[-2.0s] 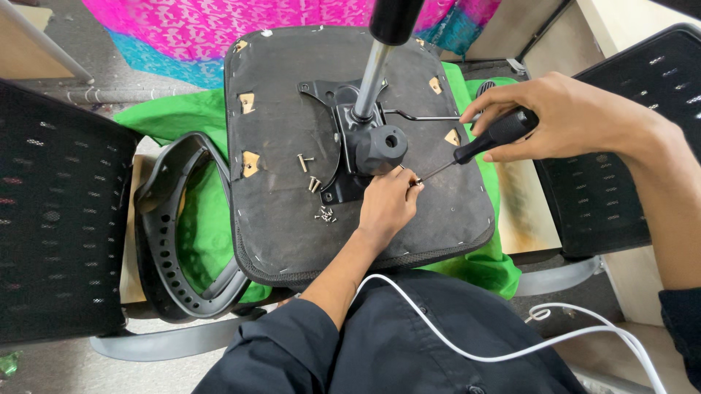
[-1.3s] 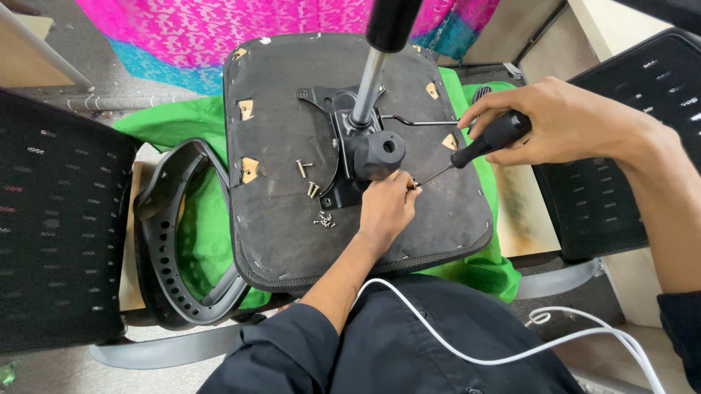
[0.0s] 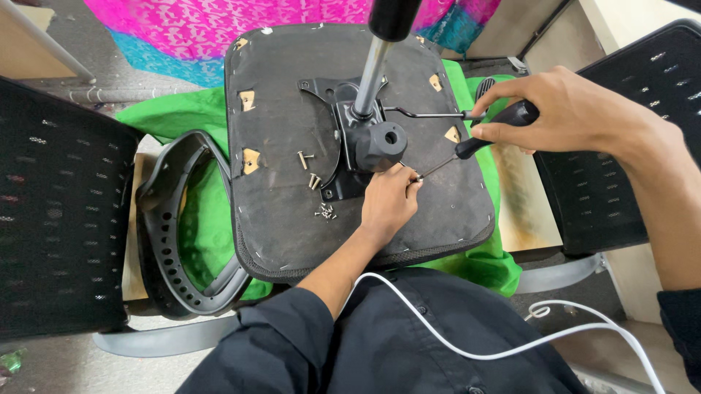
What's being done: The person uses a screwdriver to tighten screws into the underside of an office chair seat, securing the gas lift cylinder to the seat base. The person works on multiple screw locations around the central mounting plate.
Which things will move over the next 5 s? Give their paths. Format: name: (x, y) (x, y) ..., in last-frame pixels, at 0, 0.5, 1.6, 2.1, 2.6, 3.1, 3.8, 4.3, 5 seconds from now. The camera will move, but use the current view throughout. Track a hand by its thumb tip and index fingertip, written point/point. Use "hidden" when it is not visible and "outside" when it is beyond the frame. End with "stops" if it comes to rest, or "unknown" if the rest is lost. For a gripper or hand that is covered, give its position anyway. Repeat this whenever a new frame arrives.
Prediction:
black-handled screwdriver: (480, 140) (478, 140) (481, 142) (481, 141) (481, 145) (481, 143) (484, 142) (487, 132) (499, 149)
silver bolt: (418, 178) (417, 179) (418, 178) (419, 177) (419, 177) (421, 178) (422, 176) (421, 171) (402, 183)
left hand: (419, 184)/(414, 181) (420, 183)/(418, 181) (419, 183)/(417, 180) (423, 183)/(417, 179) (422, 183)/(416, 182) (421, 182)/(420, 180) (421, 182)/(418, 180) (423, 176)/(415, 173) (401, 190)/(398, 181)
right hand: (481, 139)/(482, 111) (480, 134)/(481, 116) (479, 138)/(483, 109) (473, 153)/(474, 108) (495, 159)/(464, 118) (485, 144)/(471, 108) (480, 144)/(479, 107) (503, 143)/(498, 109) (539, 130)/(535, 120)

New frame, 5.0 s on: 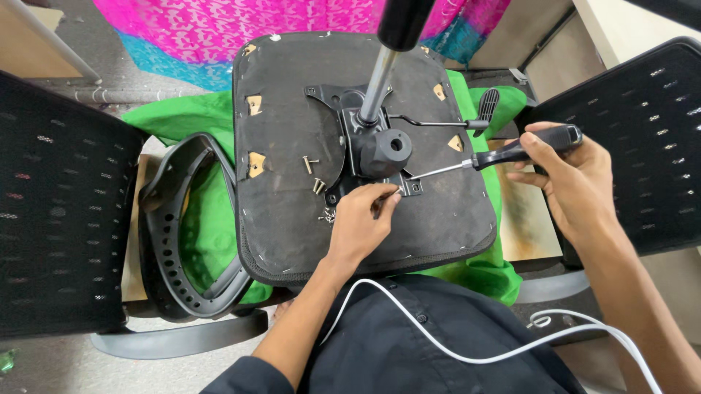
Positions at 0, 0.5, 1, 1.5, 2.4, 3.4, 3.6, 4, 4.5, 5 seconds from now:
black-handled screwdriver: (493, 158) (448, 178) (471, 154) (473, 73) (413, 35) hidden hidden (414, 33) (413, 22) (410, 27)
silver bolt: (399, 190) (298, 166) (297, 175) (293, 178) (286, 183) stops
left hand: (398, 197)/(395, 188) (297, 167)/(291, 163) (289, 163)/(284, 161) (341, 130)/(336, 116) (369, 118)/(358, 96) stops
right hand: (531, 139)/(527, 130) (485, 148)/(478, 155) (519, 115)/(500, 124) (519, 41)/(516, 32) (418, 7)/(430, 5) (414, 2)/outside (412, 4)/outside (409, 23)/outside (407, 18)/(416, 0) (389, 22)/(397, 7)

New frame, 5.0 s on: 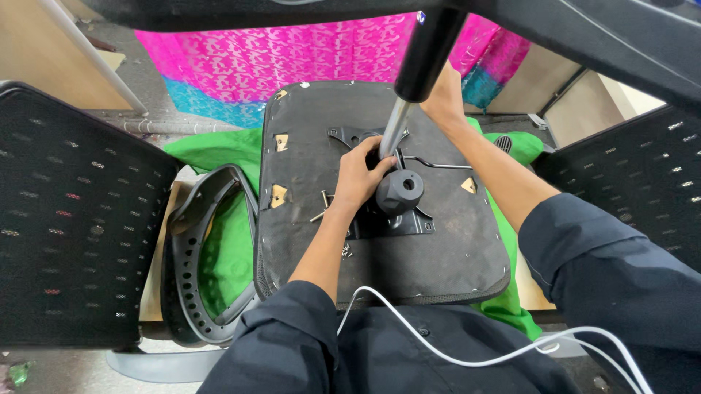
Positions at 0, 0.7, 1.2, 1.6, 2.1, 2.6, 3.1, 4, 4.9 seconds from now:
right hand: (416, 74)/(423, 62) (430, 86)/(436, 63) (420, 85)/(431, 71) (426, 82)/(435, 62) (428, 82)/(437, 68) (424, 88)/(425, 74) (420, 80)/(424, 75) (422, 78)/(428, 65) (422, 84)/(423, 67)

